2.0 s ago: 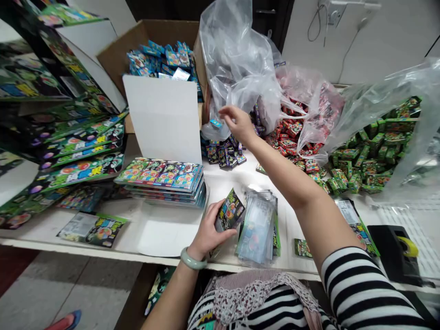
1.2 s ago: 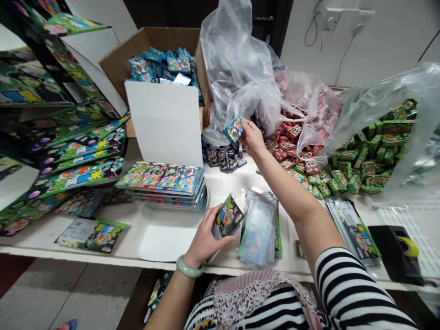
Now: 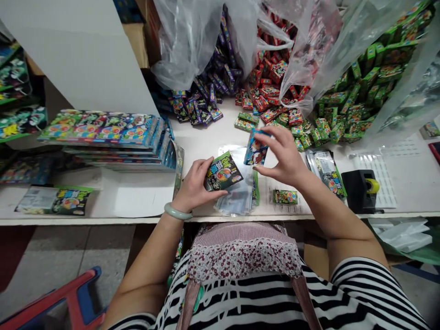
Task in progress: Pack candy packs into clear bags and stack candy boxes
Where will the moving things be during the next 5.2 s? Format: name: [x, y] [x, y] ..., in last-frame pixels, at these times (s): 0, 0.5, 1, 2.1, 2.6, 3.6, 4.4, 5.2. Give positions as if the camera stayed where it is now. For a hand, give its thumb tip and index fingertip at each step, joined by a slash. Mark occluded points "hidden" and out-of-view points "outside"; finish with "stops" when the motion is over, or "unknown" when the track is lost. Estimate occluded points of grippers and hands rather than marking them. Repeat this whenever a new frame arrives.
black and green printed pouch: [223, 172] [232, 183] [236, 198] [228, 212] [226, 209] [219, 213] stops
blue candy pack: [256, 148] [242, 174] [239, 174] [225, 192] [227, 187] [217, 191] stops
left hand: [226, 192]/[215, 157] [233, 201]/[225, 165] [230, 190]/[222, 173] [223, 208]/[221, 191] [214, 199]/[212, 188] [213, 187]/[209, 189] [211, 192]/[206, 195] [213, 200]/[213, 197]
right hand: [255, 164]/[252, 136] [250, 196]/[238, 164] [247, 183]/[241, 173] [232, 195]/[227, 192] [238, 193]/[239, 183] [219, 190]/[226, 188] [219, 192]/[223, 193] [220, 191]/[223, 195]

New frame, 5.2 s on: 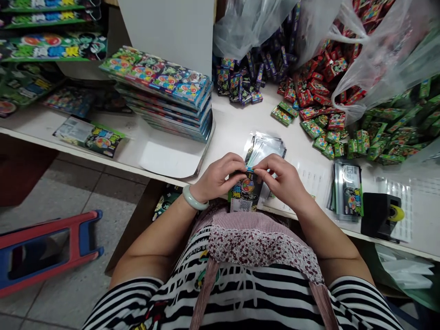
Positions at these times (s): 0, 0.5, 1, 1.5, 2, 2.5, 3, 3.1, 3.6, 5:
black and green printed pouch: [245, 192] [246, 190] [247, 192] [251, 188] [246, 181] [252, 182] [252, 173] stops
clear sticker sheet: [310, 184] [310, 184] [310, 184] [310, 184] [310, 184] [308, 187] [326, 189] [326, 189] [319, 191] [315, 194]
left hand: [244, 176]/[248, 173] [239, 164]/[239, 165] [242, 176]/[240, 174] [245, 171]/[247, 165] [241, 159]/[239, 153] [258, 153]/[254, 148] [310, 172]/[308, 169] [309, 171]/[308, 168] [306, 171]/[307, 164] [308, 175]/[304, 173]
right hand: [255, 170]/[255, 175] [258, 176]/[258, 176] [259, 178]/[259, 181] [264, 175]/[259, 171] [325, 177]/[322, 173] [316, 174]/[316, 170] [334, 179]/[338, 169] [337, 180]/[343, 172] [331, 184]/[329, 177] [322, 182]/[323, 184]

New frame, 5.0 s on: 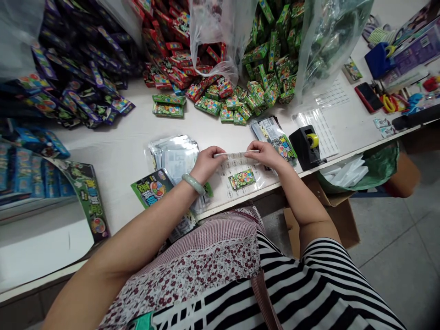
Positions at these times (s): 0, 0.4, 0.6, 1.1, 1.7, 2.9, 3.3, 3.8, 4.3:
black and green printed pouch: [159, 197] [159, 197] [159, 197] [159, 197] [159, 197] [159, 197] [159, 197] [160, 213] [144, 224]
left hand: [228, 156]/[225, 156] [229, 157]/[225, 157] [229, 157]/[225, 156] [228, 157]/[224, 156] [227, 155]/[223, 157] [232, 169]/[237, 167] [218, 166]/[224, 153] [132, 192]/[134, 187] [113, 204]/[120, 199]
right hand: [245, 155]/[249, 154] [243, 157]/[245, 155] [240, 156]/[243, 156] [237, 156]/[239, 155] [235, 154]/[239, 154] [252, 147]/[249, 147] [256, 144]/[259, 142] [145, 188]/[155, 184] [119, 195]/[121, 194]

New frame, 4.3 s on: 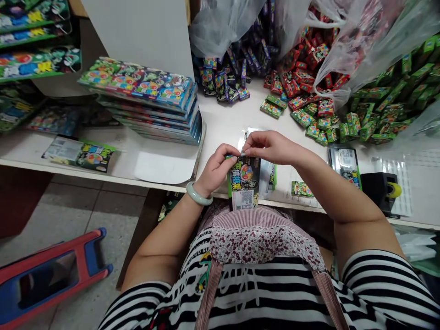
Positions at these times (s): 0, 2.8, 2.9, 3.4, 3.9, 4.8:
stack of multicolored candy boxes: [146, 98] [169, 134] [167, 141] [175, 143] [176, 140] [178, 136]
left hand: [236, 158]/[238, 156] [87, 144]/[97, 124] [98, 162]/[97, 134] [145, 180]/[106, 146] [138, 175]/[116, 154] [124, 169]/[118, 162]

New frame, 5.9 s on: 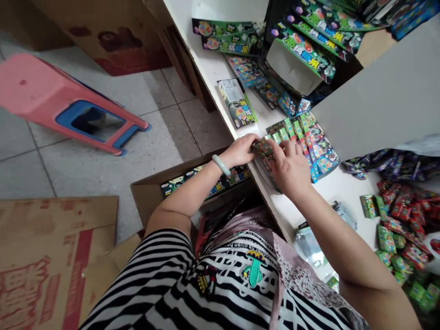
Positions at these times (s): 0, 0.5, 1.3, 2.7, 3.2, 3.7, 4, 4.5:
stack of multicolored candy boxes: [302, 151] [300, 158] [298, 156] [300, 156] [303, 156] [301, 155] [304, 157] [298, 160]
left hand: [253, 154]/[260, 144] [254, 149]/[259, 146] [253, 147]/[259, 147] [287, 129]/[278, 129] [292, 137]/[282, 136] [283, 127]/[279, 122] [295, 127]/[288, 128] [299, 149]/[299, 144]
right hand: [273, 158]/[270, 139] [270, 151]/[265, 140] [269, 148]/[264, 145] [305, 158]/[308, 139] [323, 173]/[319, 164] [329, 175]/[338, 161] [330, 172]/[330, 159] [325, 139]/[322, 137]

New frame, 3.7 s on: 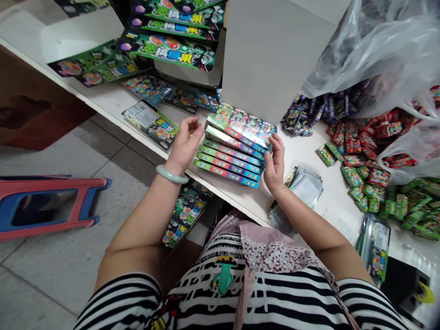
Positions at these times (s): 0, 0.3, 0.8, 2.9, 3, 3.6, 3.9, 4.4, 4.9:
stack of multicolored candy boxes: [235, 147] [237, 148] [239, 152] [239, 151] [239, 152] [236, 148] [233, 149] [242, 142] [244, 146]
left hand: [204, 129]/[201, 125] [215, 124]/[211, 128] [230, 143]/[229, 137] [232, 151]/[230, 143] [232, 151]/[230, 143] [216, 128]/[217, 122] [225, 122]/[222, 107] [251, 163]/[254, 145] [255, 180]/[260, 159]
right hand: [267, 153]/[267, 136] [262, 151]/[257, 140] [251, 121]/[251, 118] [241, 133]/[234, 120] [241, 133]/[235, 119] [247, 136]/[245, 118] [246, 140]/[246, 122] [252, 175]/[253, 153] [260, 185]/[258, 170]

